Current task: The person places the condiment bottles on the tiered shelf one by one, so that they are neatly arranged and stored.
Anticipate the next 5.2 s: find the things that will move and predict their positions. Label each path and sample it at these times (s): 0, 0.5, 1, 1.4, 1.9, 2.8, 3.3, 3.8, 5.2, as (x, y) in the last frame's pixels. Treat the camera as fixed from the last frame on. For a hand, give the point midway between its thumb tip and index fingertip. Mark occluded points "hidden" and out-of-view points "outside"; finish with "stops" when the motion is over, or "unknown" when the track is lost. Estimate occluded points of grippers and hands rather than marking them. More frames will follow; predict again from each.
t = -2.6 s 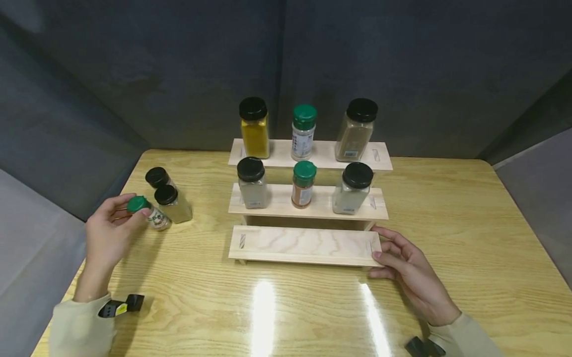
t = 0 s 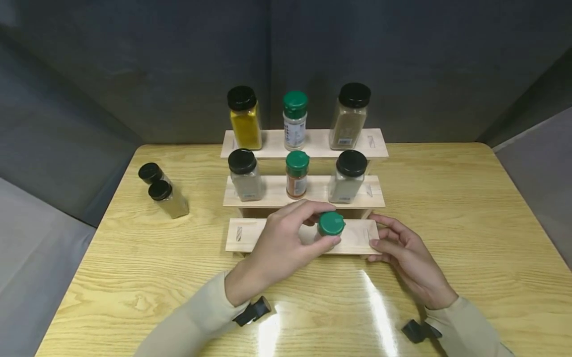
small green-capped spice bottle: (330, 228) (345, 225) (349, 226) stops
left hand: (343, 223) (359, 221) (364, 221) (364, 223) (342, 222) (199, 184) (171, 181) (174, 182) (176, 190)

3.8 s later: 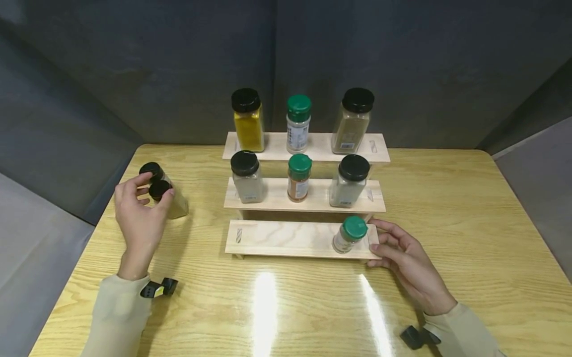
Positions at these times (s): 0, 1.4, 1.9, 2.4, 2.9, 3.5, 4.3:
square black-capped jar of tan spice: (171, 199) (171, 204) (186, 216) (222, 223) (265, 221) (295, 222) (303, 226)
left hand: (174, 183) (177, 190) (192, 201) (232, 209) (281, 212) (313, 213) (320, 217)

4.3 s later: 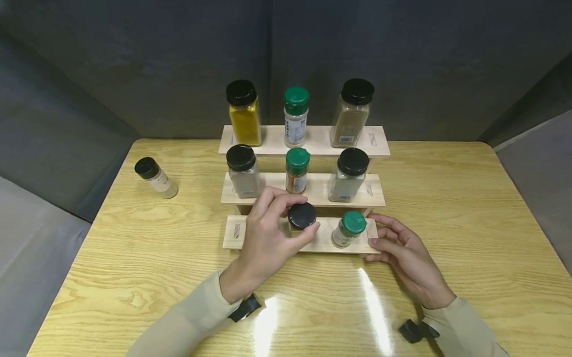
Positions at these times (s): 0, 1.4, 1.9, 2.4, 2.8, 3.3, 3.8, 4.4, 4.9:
round black-capped bottle of pale spice: (156, 178) (156, 178) (153, 177) (154, 178) (153, 181) (151, 188) (160, 199) (178, 206) (195, 211)
left hand: (319, 212) (181, 150) (168, 159) (164, 162) (165, 168) (164, 176) (175, 188) (195, 194) (210, 199)

